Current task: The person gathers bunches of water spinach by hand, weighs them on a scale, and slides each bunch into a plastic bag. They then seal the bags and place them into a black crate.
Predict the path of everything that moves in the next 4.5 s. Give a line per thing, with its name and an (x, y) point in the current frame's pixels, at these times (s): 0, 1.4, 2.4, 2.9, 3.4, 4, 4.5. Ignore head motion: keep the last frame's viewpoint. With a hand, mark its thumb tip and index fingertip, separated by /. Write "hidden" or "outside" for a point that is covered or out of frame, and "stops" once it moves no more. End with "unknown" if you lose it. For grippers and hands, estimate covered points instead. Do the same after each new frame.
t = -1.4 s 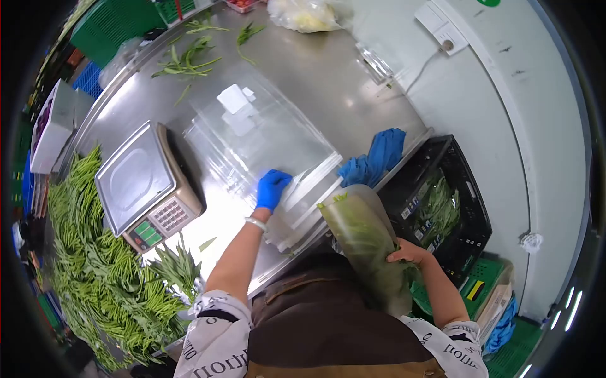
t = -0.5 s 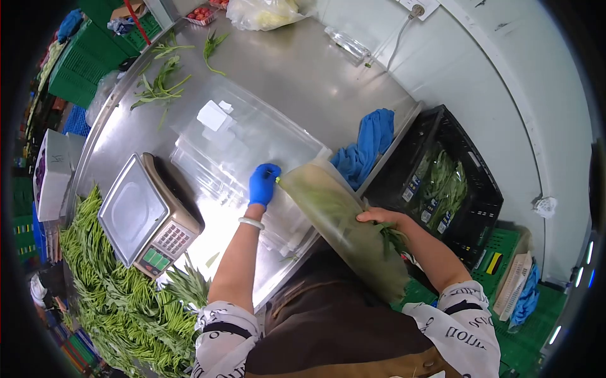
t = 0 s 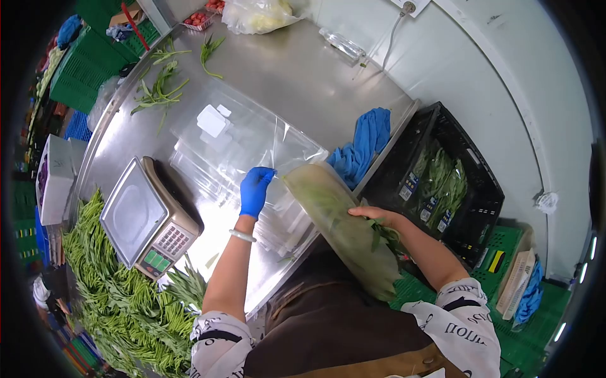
translucent beige plastic sheet: (341, 227) (314, 181) (253, 249) (248, 243) (267, 239) outside (239, 116)
bunch of water spinach: (347, 232) (311, 222) (254, 275) (210, 318) (221, 339) (236, 349) (216, 344)
clear plastic bag: (254, 156) (295, 182) (244, 259) (200, 302) (229, 346) (245, 351) (211, 341)
left hand: (270, 175)/(273, 173) (281, 230)/(284, 211) (228, 301)/(251, 293) (180, 324)/(179, 310) (207, 351)/(216, 351) (224, 370)/(230, 369) (156, 359)/(167, 359)
right hand: (351, 213)/(342, 222) (320, 196)/(310, 190) (296, 282)/(283, 274) (240, 308)/(245, 302) (254, 328)/(262, 322) unknown

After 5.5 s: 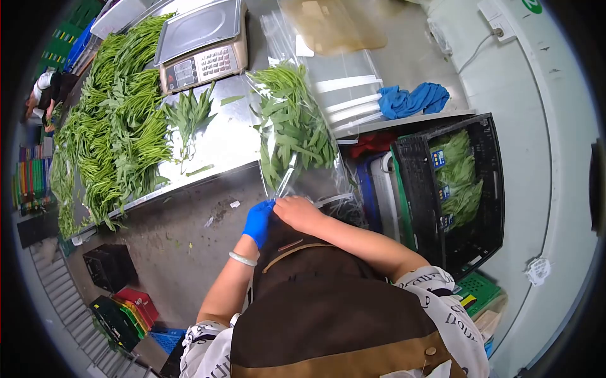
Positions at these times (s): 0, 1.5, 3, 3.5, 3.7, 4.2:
bunch of water spinach: (292, 123) (288, 120) (271, 103) (433, 111) (468, 154) (461, 225)
clear plastic bag: (295, 137) (291, 137) (269, 104) (430, 112) (463, 157) (457, 229)
left hand: (273, 203)/(279, 202) (267, 203)/(280, 188) (224, 120)/(235, 122) (363, 105)/(365, 105) (445, 147)/(441, 149) (410, 163)/(408, 164)
right hand: (282, 217)/(282, 212) (352, 178)/(347, 167) (312, 131)/(299, 110) (484, 146)/(485, 123) (458, 197)/(466, 182) (458, 243)/(461, 243)

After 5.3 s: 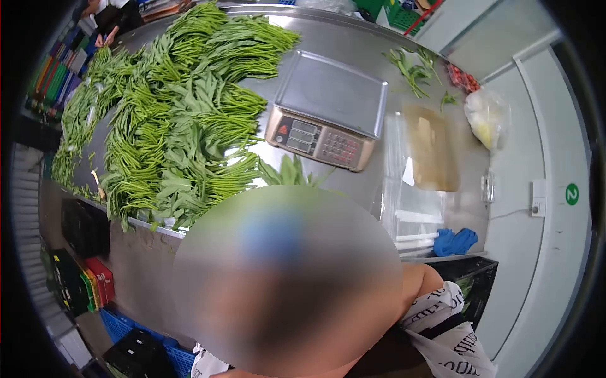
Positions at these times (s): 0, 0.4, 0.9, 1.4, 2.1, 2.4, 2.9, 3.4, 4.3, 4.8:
bunch of water spinach: hidden (182, 214) (202, 206) (204, 204) (199, 202) stops
loose water spinach leaves: hidden hidden hidden hidden (243, 182) (233, 186) (244, 181) (273, 161) (236, 184) (240, 219)

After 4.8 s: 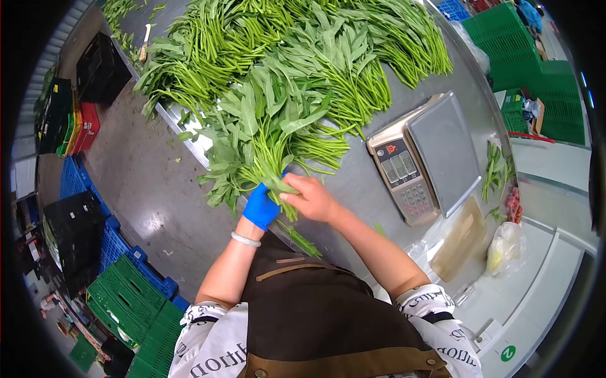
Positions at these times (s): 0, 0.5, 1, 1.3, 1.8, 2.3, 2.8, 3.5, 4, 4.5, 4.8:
translucent beige plastic sheet: (460, 239) (460, 239) (460, 239) (460, 239) (460, 239) (460, 239) (460, 239) (463, 244) (446, 259) (418, 253) (418, 253)
bunch of water spinach: (260, 146) (254, 146) (251, 142) (254, 138) (225, 141) (244, 141) (459, 146) (453, 147) stops
loose water spinach leaves: (281, 186) (324, 160) (492, 93) (464, 102) stops
left hand: (268, 179)/(280, 172) (269, 177)/(277, 164) (265, 181)/(271, 164) (268, 180)/(273, 164) (229, 200)/(229, 174) (275, 150)/(283, 135) (463, 177)/(461, 167) (345, 242)/(359, 229) (334, 203)/(332, 203) (330, 161)/(331, 172) (326, 159)/(329, 169)
right hand: (283, 195)/(286, 189) (327, 165)/(328, 163) (480, 102)/(493, 94) (341, 149)/(352, 118) (314, 169)/(318, 156) (449, 211)/(453, 201) (455, 177)/(462, 178) (437, 253)/(444, 251) (418, 264)/(421, 261) (379, 171)/(381, 166) (361, 96)/(366, 90)

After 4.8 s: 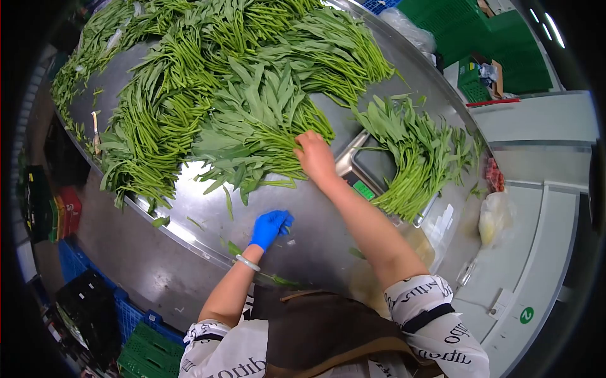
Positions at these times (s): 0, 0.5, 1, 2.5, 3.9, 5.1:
translucent beige plastic sheet: (398, 263) (398, 263) (398, 263) (398, 263) (384, 285) (379, 285)
bunch of water spinach: (412, 156) (412, 156) (412, 156) (402, 256) (390, 280) (380, 282)
left hand: (284, 212)/(291, 219) (286, 213)/(291, 220) (294, 212)/(297, 215) (395, 282)/(389, 276) (367, 286)/(382, 273) (359, 298)/(381, 281)
right hand: (297, 148)/(300, 140) (412, 145)/(410, 139) (427, 203)/(435, 200) (396, 289)/(395, 282) (391, 298)/(388, 298) (421, 283)/(421, 282)

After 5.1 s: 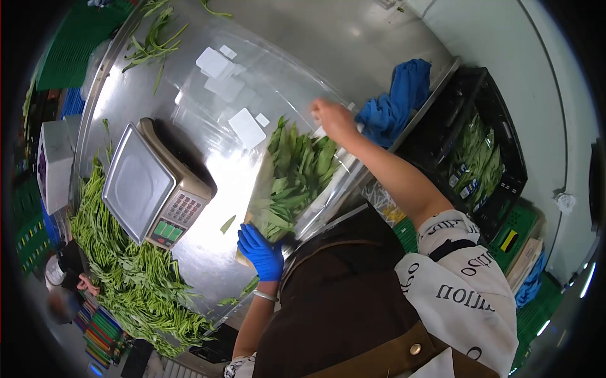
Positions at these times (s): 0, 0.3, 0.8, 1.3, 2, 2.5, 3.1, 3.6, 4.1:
translucent beige plastic sheet: (282, 198) (281, 198) (280, 197) (274, 202) (376, 182) (372, 224) (354, 221) (305, 215) (258, 255)
bunch of water spinach: (295, 180) (295, 179) (294, 180) (293, 182) (380, 189) (379, 234) (362, 231) (318, 238) (282, 272)
clear plastic bag: (275, 123) (275, 123) (275, 123) (275, 123) (272, 139) (253, 134) (251, 140) (260, 146) (224, 167)
left hand: (279, 241)/(248, 225) (279, 242)/(248, 226) (279, 243)/(249, 226) (279, 241)/(250, 227) (314, 215)/(316, 198) (284, 179)/(283, 176) (275, 179)/(275, 175) (238, 185)/(224, 172) (203, 247)/(243, 223)
right hand: (315, 117)/(313, 115) (298, 127)/(295, 125) (363, 53)/(360, 45) (284, 240)/(243, 231) (394, 204)/(381, 159) (388, 244)/(379, 208) (355, 221)/(348, 213) (308, 210)/(296, 199) (297, 250)/(289, 224)

